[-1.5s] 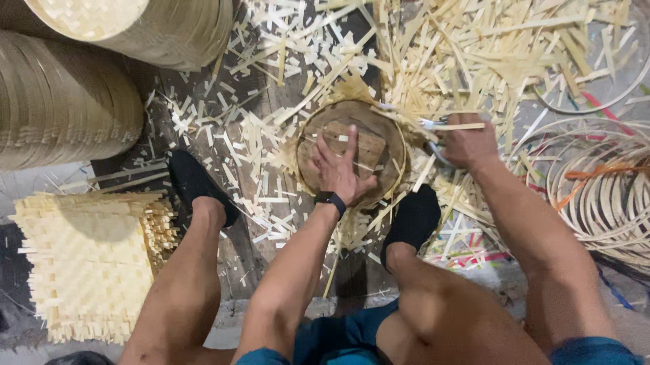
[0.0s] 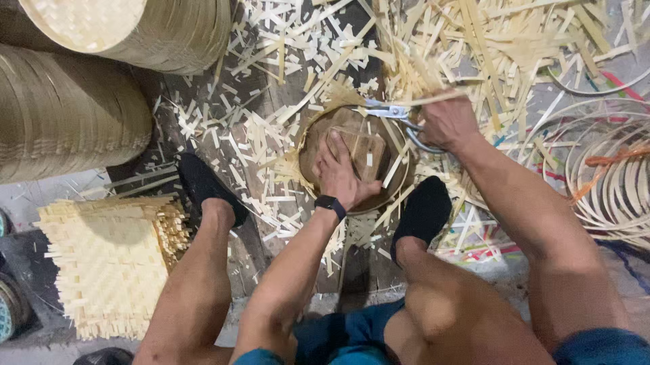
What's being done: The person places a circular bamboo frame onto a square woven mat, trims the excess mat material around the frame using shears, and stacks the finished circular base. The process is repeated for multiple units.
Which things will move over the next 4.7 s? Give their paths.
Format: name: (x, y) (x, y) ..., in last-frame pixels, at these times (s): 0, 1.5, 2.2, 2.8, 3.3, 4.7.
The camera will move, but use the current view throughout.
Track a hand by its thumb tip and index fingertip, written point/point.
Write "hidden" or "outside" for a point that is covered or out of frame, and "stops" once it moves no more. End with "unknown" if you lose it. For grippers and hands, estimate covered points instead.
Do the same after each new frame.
metal shears: (404, 120) (410, 120) (392, 127) (403, 126) (457, 91) (496, 70)
round woven bamboo tray: (355, 158) (344, 163) (343, 168) (342, 166) (346, 170) (353, 173)
round wooden mold block: (356, 155) (347, 162) (344, 168) (342, 166) (347, 170) (351, 175)
trimmed bamboo mat offcut: hidden (393, 104) (403, 91) (430, 108) (508, 52) hidden
left hand: (379, 185)/(331, 130) (366, 195)/(332, 137) (350, 201)/(353, 143) (363, 198)/(337, 138) (361, 205)/(350, 144) (304, 164)/(298, 168)
right hand: (420, 129)/(430, 112) (430, 132)/(438, 119) (405, 126)/(420, 118) (417, 132)/(426, 120) (455, 90)/(471, 91) (400, 170)/(402, 170)

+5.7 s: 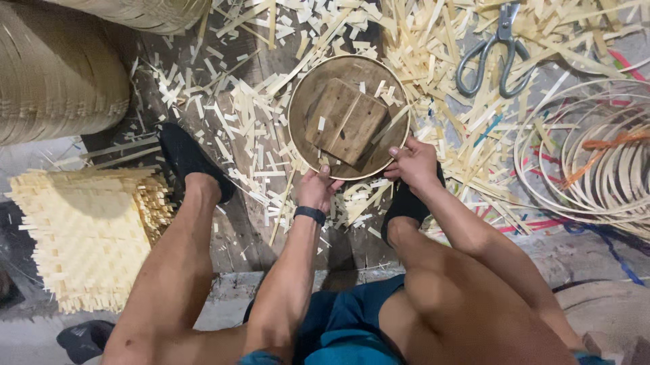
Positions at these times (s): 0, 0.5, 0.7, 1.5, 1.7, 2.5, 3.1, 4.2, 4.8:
round woven bamboo tray: (349, 117) (353, 98) (354, 91) (252, 106) (279, 108) (339, 89) outside outside hidden
round wooden mold block: (348, 119) (374, 111) (372, 108) (383, 124) (371, 119) (337, 114) stops
left hand: (327, 167)/(328, 161) (317, 156)/(310, 123) (326, 124)/(316, 109) (156, 123)/(190, 112) (197, 134)/(217, 128) (315, 163)/(336, 151) outside (111, 83)/(92, 44) (144, 243)/(142, 248)
right hand: (391, 150)/(389, 141) (354, 149)/(428, 71) (351, 145)/(428, 75) (409, 137)/(388, 129) (410, 135)/(378, 141) (405, 168)/(409, 163) (409, 169)/(413, 166) (410, 168)/(413, 166) (413, 166)/(417, 162)

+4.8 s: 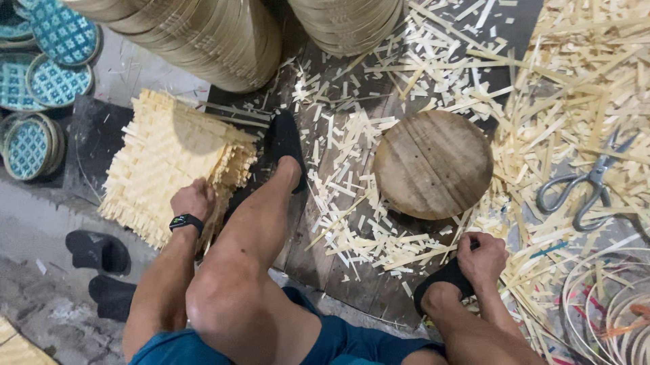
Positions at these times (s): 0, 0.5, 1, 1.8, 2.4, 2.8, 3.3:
square woven bamboo mat: (173, 165) (178, 162) (216, 157) (434, 165) stops
left hand: (210, 188)/(204, 191) (239, 186)/(219, 172) (222, 160)/(217, 159) (371, 159)/(364, 158) (361, 144)/(349, 133) (341, 119)/(325, 105) (373, 125)/(362, 112)
right hand: (464, 237)/(467, 236) (467, 235)/(470, 235) (463, 233)/(474, 227) (473, 191)/(480, 188) (550, 269)/(576, 271) (589, 328)/(593, 326) outside

